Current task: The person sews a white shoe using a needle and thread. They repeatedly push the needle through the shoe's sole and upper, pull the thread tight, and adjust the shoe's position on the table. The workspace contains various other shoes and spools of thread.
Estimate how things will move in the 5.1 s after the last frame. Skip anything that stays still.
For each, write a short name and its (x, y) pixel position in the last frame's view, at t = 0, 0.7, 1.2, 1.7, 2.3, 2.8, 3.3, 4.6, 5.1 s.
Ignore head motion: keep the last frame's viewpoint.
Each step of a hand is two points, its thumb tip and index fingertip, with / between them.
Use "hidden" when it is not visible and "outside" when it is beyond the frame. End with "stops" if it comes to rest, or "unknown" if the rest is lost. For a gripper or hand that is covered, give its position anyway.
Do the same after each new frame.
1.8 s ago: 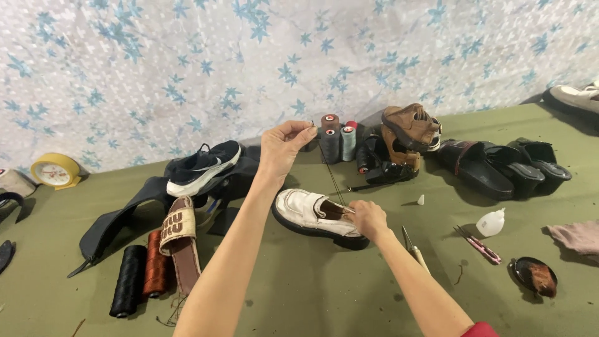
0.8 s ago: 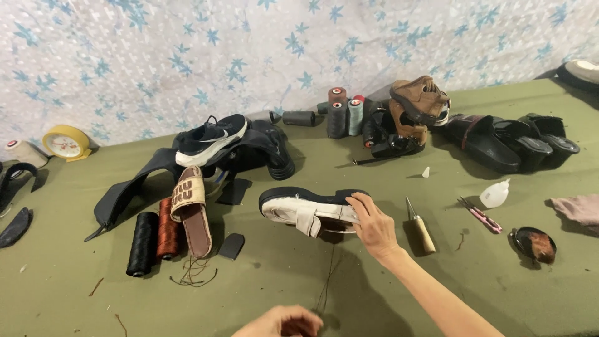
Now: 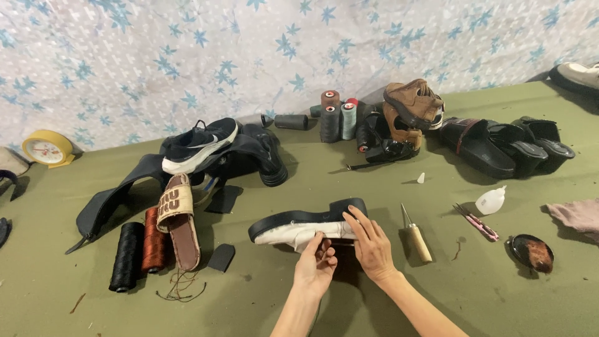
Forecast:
white loafer with black sole: (309, 227) (308, 229) (309, 233) (309, 231) (312, 231) (311, 235) (311, 235) (308, 214) (312, 218)
wooden-handled sewing awl: (416, 236) (416, 236) (416, 236) (416, 236) (413, 230) (372, 241) hidden (368, 212) (360, 217)
dark sewing thread strand: (337, 236) (343, 235) (344, 240) (346, 239) (349, 239) (346, 244) (344, 244) (329, 271) (329, 271)
left hand: (321, 234)/(322, 237) (331, 222)/(328, 235) (332, 230)/(326, 245) (338, 222)/(332, 238) (336, 220)/(334, 237) (334, 231)/(336, 235) (335, 230)/(337, 233) (316, 218)/(325, 196) (322, 203)/(326, 196)
right hand: (367, 232)/(346, 214) (366, 237)/(349, 228) (366, 244)/(347, 224) (365, 241)/(346, 223) (419, 245)/(423, 232) (376, 248)/(369, 233) (357, 233)/(373, 239) (377, 221)/(373, 210) (364, 223)/(360, 214)

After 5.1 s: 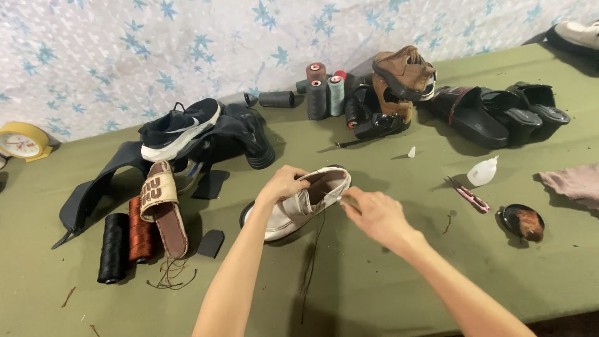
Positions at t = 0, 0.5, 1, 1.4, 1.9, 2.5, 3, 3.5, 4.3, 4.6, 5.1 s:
wooden-handled sewing awl: (344, 199) (347, 200) (372, 200) (358, 184) (362, 171) (428, 122) (344, 222) (373, 202) (341, 194) stops
dark sewing thread strand: (314, 253) (314, 253) (314, 253) (314, 262) (312, 259) (379, 154) (317, 253) (366, 233) (375, 159) stops
left hand: (308, 185)/(312, 178) (310, 192)/(315, 180) (313, 195)/(316, 181) (317, 201)/(319, 184) (306, 196)/(316, 181) (316, 199)/(318, 184) (314, 196)/(317, 181) (309, 187)/(314, 177) (312, 191)/(317, 183) (313, 191)/(319, 184) (316, 196)/(316, 186)
right hand: (348, 205)/(345, 196) (351, 207)/(349, 198) (368, 216)/(370, 203) (357, 193)/(360, 187) (349, 183)/(352, 186) (422, 150)/(422, 128) (330, 228)/(327, 216) (368, 218)/(360, 198) (354, 208)/(347, 197) (354, 212)/(345, 202) (352, 215)/(345, 205)

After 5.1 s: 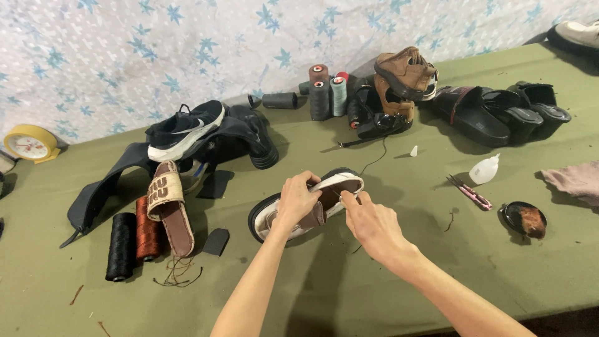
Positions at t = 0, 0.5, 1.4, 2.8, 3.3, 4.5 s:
right hand: (354, 213)/(348, 203) (354, 221)/(345, 204) (345, 210)/(340, 195) (341, 188)/(343, 194) (340, 188)/(341, 191) (342, 192)/(337, 198)

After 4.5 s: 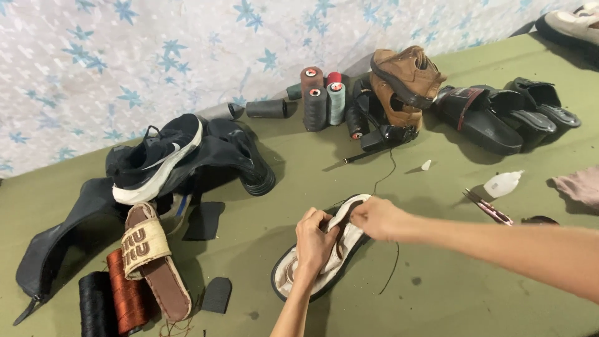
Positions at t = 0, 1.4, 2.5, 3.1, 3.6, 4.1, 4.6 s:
white loafer with black sole: (321, 248) (340, 266) (337, 275) (349, 283) (354, 277) (346, 268) (339, 266)
wooden-handled sewing awl: hidden hidden (367, 281) (377, 288) (380, 282) (374, 276) (373, 275)
left hand: (335, 228)/(330, 222) (341, 275)/(354, 266) (335, 282)/(351, 271) (356, 289)/(372, 278) (359, 280)/(379, 271) (341, 281)/(362, 260) (325, 285)/(347, 262)
right hand: (357, 223)/(350, 227) (364, 277)/(363, 262) (357, 280)/(352, 268) (363, 281)/(353, 261) (364, 277)/(356, 256) (360, 275)/(373, 278) (358, 277)/(371, 281)

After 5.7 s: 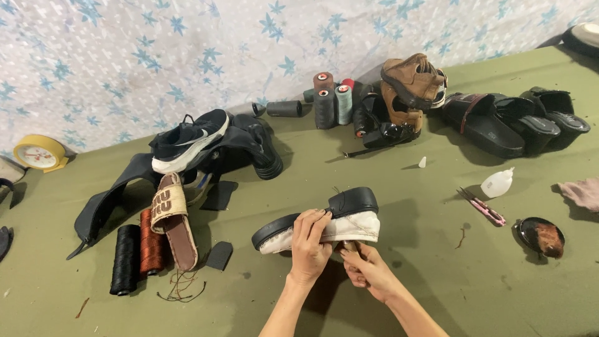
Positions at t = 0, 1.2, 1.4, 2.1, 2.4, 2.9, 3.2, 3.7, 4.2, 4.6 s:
wooden-handled sewing awl: (351, 248) (352, 244) (349, 246) (355, 251) (359, 250) (351, 250) (347, 250) (352, 249) (347, 248) (340, 244)
left hand: (315, 237)/(328, 216) (315, 234)/(331, 212) (313, 236)/(329, 214) (308, 235)/(322, 219) (307, 243)/(319, 221) (316, 227)/(317, 217) (330, 230)/(317, 216) (312, 225)/(321, 215) (309, 225)/(320, 215) (304, 229)/(319, 211)
right hand: (341, 252)/(355, 260) (343, 247)/(355, 261) (340, 251)/(356, 264) (346, 251)/(352, 261) (350, 248)/(353, 245) (343, 249)/(344, 257) (341, 247)/(349, 265) (346, 253)/(345, 247) (345, 253)/(348, 262) (341, 242)/(335, 260)

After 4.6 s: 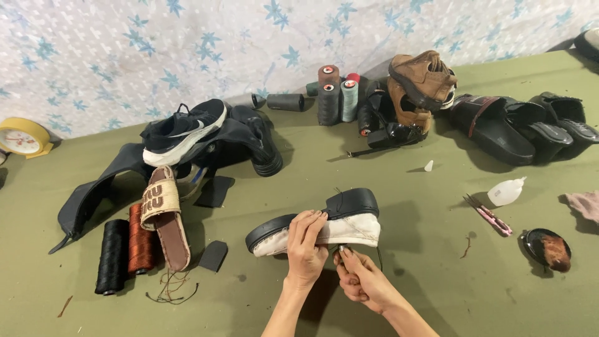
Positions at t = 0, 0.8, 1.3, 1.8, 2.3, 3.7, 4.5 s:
white loafer with black sole: (315, 225) (313, 217) (312, 216) (316, 214) (319, 213) (309, 215) (303, 217)
wooden-handled sewing awl: (343, 251) (353, 233) (353, 234) (352, 238) (355, 238) (344, 218) hidden
left hand: (307, 235)/(323, 216) (317, 215)/(324, 204) (316, 218)/(322, 207) (317, 214)/(319, 204) (310, 223)/(322, 202) (318, 205)/(322, 192) (314, 202)/(319, 190)
right hand: (344, 249)/(337, 267) (346, 231)/(363, 242) (346, 234)/(352, 247) (345, 238)/(349, 247) (347, 239)/(367, 247) (338, 219)/(339, 233) (326, 198)/(343, 204)

